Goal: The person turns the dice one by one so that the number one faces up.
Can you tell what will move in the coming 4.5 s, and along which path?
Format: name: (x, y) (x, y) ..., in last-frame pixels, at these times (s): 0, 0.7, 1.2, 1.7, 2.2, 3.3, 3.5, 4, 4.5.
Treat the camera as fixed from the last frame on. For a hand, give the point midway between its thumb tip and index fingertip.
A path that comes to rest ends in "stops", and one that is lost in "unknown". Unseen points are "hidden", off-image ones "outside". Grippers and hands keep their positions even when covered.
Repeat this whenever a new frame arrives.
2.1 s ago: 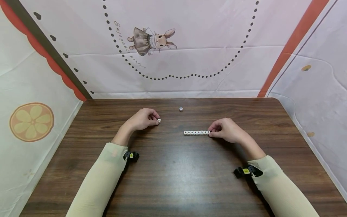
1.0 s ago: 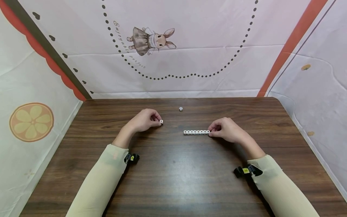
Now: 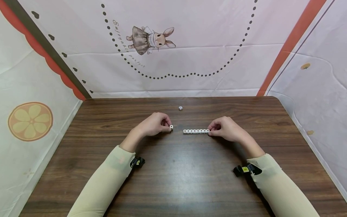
small white die: (171, 127) (178, 130) (181, 132) stops
left hand: (168, 128) (175, 131) (177, 133) (178, 133) (177, 131) (178, 108) (180, 108) (180, 110) (173, 111)

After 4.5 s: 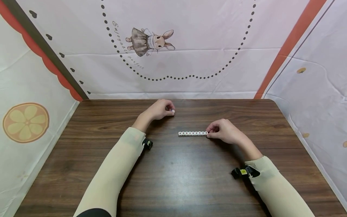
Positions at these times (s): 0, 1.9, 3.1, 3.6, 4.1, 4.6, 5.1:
small white die: (173, 112) (167, 116) (160, 120) stops
left hand: (172, 113) (165, 117) (157, 121) stops

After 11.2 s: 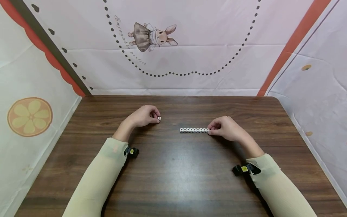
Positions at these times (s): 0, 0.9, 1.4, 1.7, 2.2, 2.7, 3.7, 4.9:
small white die: (159, 118) (160, 118) (165, 121) (168, 123) (174, 127) (177, 129) stops
left hand: (157, 119) (156, 119) (161, 122) (165, 124) (170, 128) (174, 130) stops

